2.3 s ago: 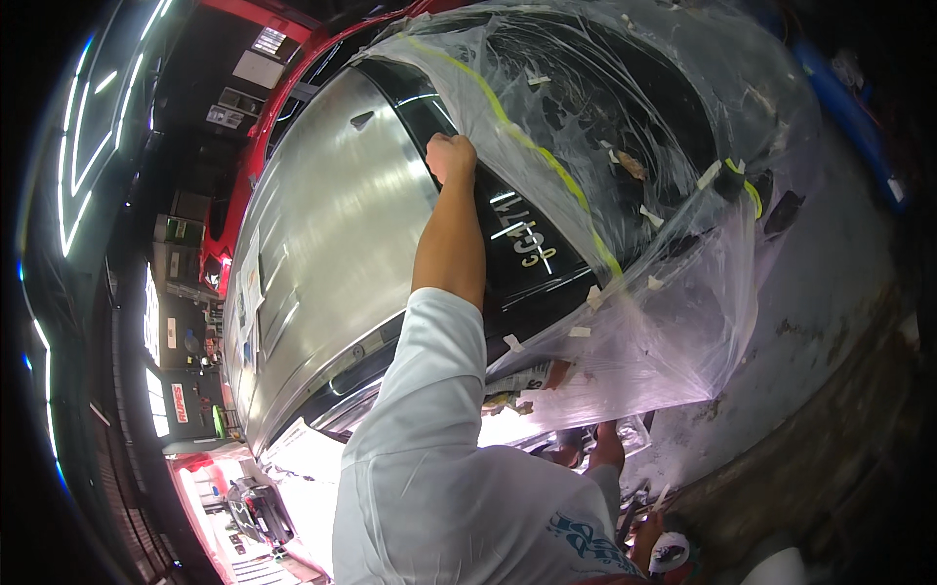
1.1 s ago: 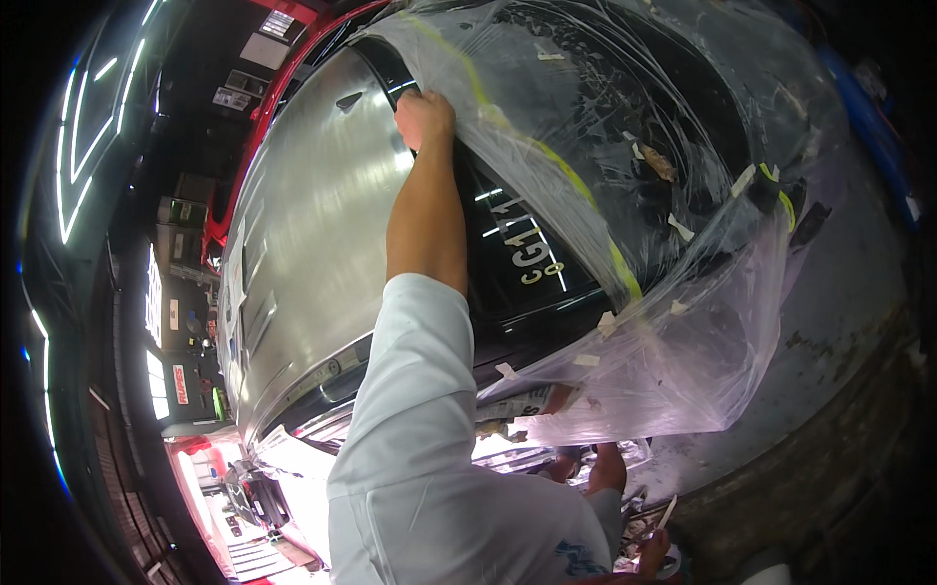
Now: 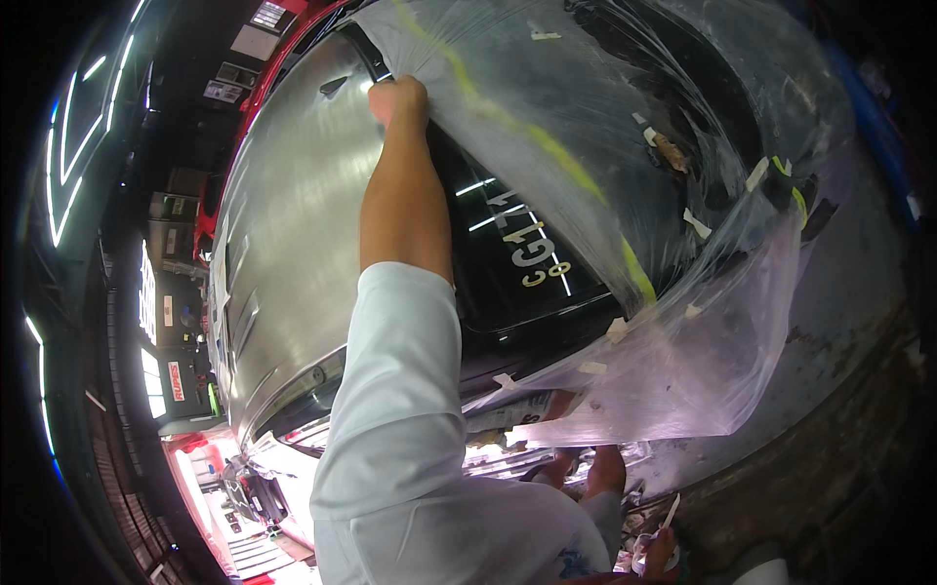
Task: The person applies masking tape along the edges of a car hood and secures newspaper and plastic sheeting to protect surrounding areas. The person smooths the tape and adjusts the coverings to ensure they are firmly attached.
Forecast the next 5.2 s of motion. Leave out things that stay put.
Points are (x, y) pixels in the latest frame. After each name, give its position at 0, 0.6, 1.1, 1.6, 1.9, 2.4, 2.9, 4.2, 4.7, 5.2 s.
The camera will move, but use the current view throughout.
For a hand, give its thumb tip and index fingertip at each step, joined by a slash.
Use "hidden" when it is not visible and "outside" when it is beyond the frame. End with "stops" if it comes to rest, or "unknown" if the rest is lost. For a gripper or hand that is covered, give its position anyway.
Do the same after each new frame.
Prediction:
clear plastic sheeting with yellow-green tape: (600, 124) (599, 142) (603, 142) (602, 128) (616, 138) (607, 134) (614, 139) (593, 136) (610, 148) (585, 146)
left hand: (402, 78)/(398, 82) (410, 92)/(398, 94) (505, 179)/(487, 204) (526, 188)/(523, 190) (524, 199)/(522, 213) (510, 207)/(502, 213) (507, 208)/(478, 195) (468, 87)/(422, 74) (571, 188)/(546, 116) (598, 296)/(583, 179)
right hand: (665, 528)/(656, 531) (660, 529)/(655, 526) (660, 512)/(652, 511) (665, 516)/(658, 512) (663, 527)/(657, 522) (662, 529)/(658, 522) (655, 531)/(647, 529) (666, 542)/(658, 541) (671, 534)/(661, 535) (670, 520)/(664, 517)

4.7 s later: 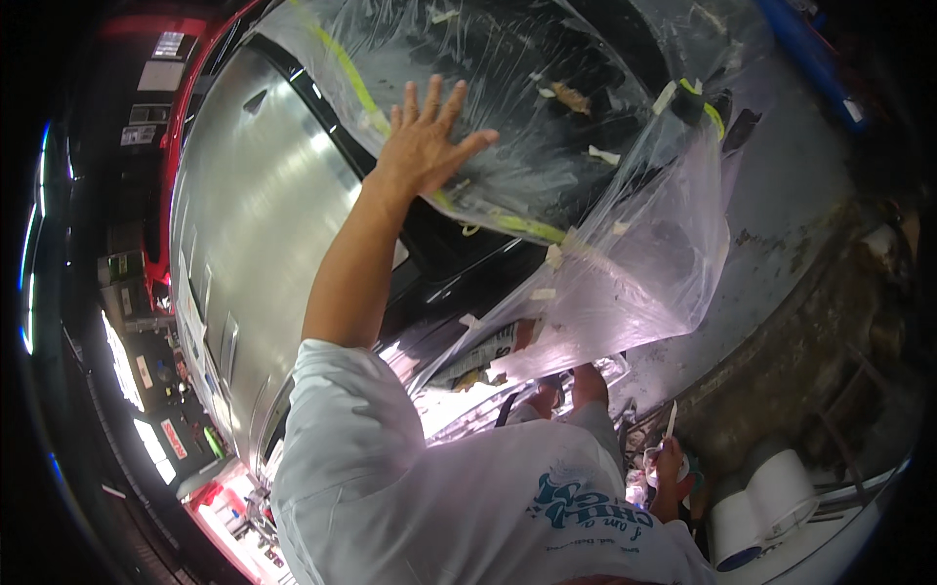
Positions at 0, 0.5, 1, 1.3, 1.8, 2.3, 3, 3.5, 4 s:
clear plastic sheeting with yellow-green tape: (520, 102) (496, 107) (486, 100) stops
roll of beige masking tape: (659, 459) (660, 447) (666, 417) (692, 394) (666, 415) (614, 427) (577, 458) (471, 491) (447, 507)
left hand: (490, 145)/(457, 86) (533, 231)/(499, 135) (484, 433)/(484, 417) (496, 463)/(502, 463) (504, 439)/(513, 436) (494, 449)/(500, 444) (464, 458)/(470, 436) (392, 484)/(381, 449) (376, 479)/(390, 457)
right hand: (668, 439)/(659, 442) (663, 426)/(656, 424) (668, 390)/(659, 388) (689, 366)/(680, 365) (665, 400)/(659, 397) (619, 402)/(608, 392) (571, 445)/(570, 427) (448, 485)/(458, 472) (427, 502)/(439, 491)

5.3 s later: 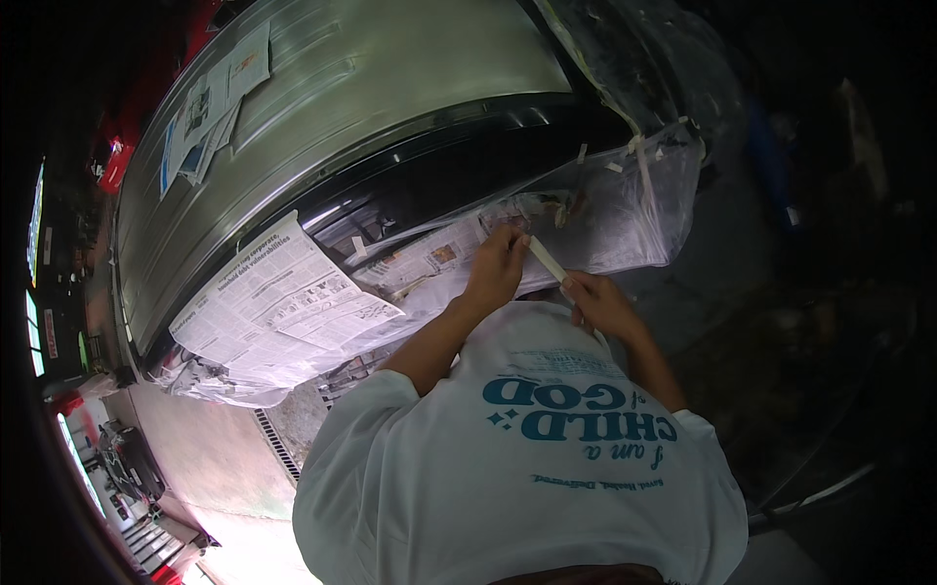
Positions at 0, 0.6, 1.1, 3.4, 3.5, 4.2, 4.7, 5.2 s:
roll of beige masking tape: (574, 297) (608, 147) (599, 147) outside outside outside outside (545, 1)
left hand: (524, 237)/(521, 238) (524, 94)/(518, 93) (519, 104)/(510, 105) outside outside stops
right hand: (565, 282)/(559, 277) (604, 161)/(613, 111) (602, 160)/(602, 122) (554, 1)/outside outside outside outside outside

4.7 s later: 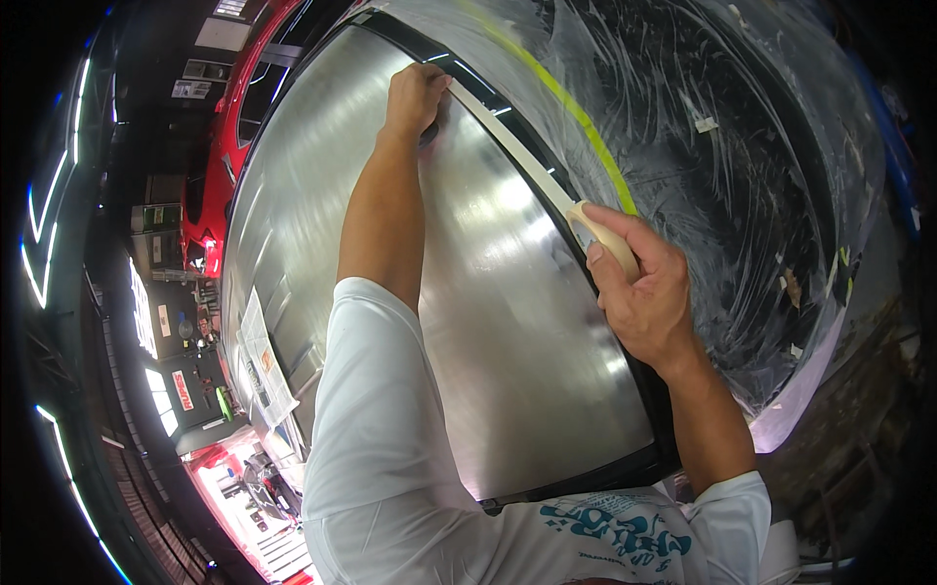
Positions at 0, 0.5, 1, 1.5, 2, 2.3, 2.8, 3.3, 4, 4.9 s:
roll of beige masking tape: (603, 243) (604, 248) (604, 252) (597, 251) (593, 252) (596, 251) (620, 297) (651, 337) (648, 340) hidden
left hand: (448, 77)/(442, 80) (448, 78)/(443, 79) (446, 81)/(441, 83) (438, 80)/(433, 78) (443, 116)/(453, 78) (444, 123)/(455, 87) (446, 120)/(455, 86) (449, 122)/(454, 86) (451, 139)/(471, 101) (480, 189)/(501, 144)
right hand: (593, 252)/(588, 215) (593, 254)/(589, 221) (595, 256)/(590, 223) (584, 254)/(579, 220) (579, 254)/(577, 223) (584, 249)/(582, 216) (608, 299)/(602, 263) (637, 342)/(628, 306) (628, 336)/(626, 310) (624, 333)/(621, 312)

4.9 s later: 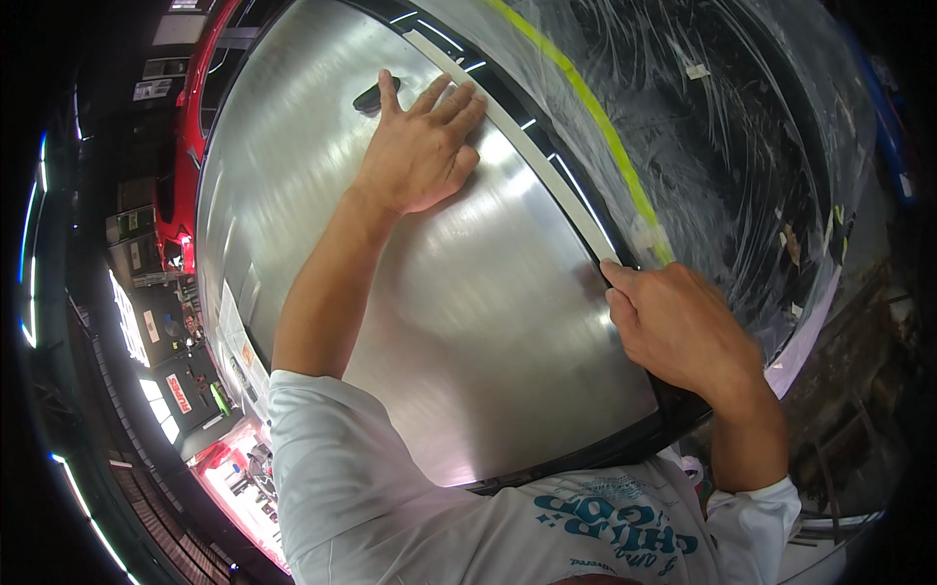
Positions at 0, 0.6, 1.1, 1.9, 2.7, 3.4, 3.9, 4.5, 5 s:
left hand: (451, 146)/(472, 95) (480, 172)/(495, 123) (498, 196)/(512, 145) (514, 227)/(544, 179) (521, 225)/(541, 179) (541, 260)/(555, 211) (556, 272)/(563, 212) (508, 172)/(502, 119) (501, 178)/(511, 119)
right hand: (625, 297)/(618, 273) (621, 294)/(626, 296) (621, 290)/(617, 276) (622, 290)/(616, 273) (626, 288)/(615, 275) (622, 288)/(618, 282) (621, 291)/(626, 290) (621, 293)/(614, 275) (621, 291)/(623, 289)

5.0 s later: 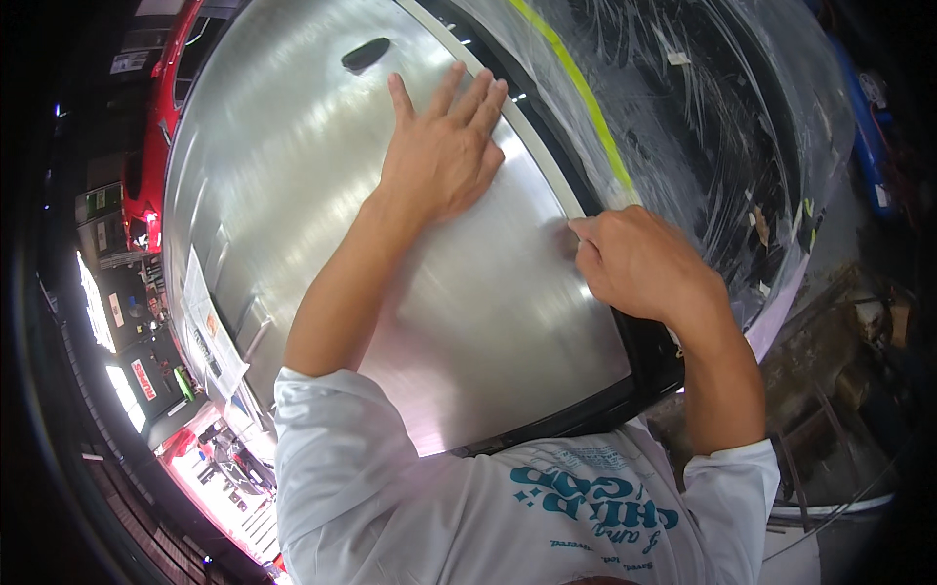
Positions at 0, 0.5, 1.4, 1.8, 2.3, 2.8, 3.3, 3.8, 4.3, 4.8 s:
left hand: (482, 138)/(496, 83) (535, 251)/(563, 195) (536, 255)/(563, 197) (534, 256)/(562, 197) (535, 272)/(569, 217) (544, 299)/(589, 246) (547, 300)/(591, 249) (544, 299)/(592, 256) (573, 351)/(598, 302) (562, 347)/(571, 319)
right hand: (596, 251)/(597, 251) (596, 247)/(596, 244) (655, 388)/(649, 353) (653, 374)/(640, 342) (651, 368)/(635, 340) (651, 374)/(632, 346) (653, 378)/(630, 355) (645, 377)/(626, 350) (646, 375)/(627, 350) (642, 386)/(630, 352)

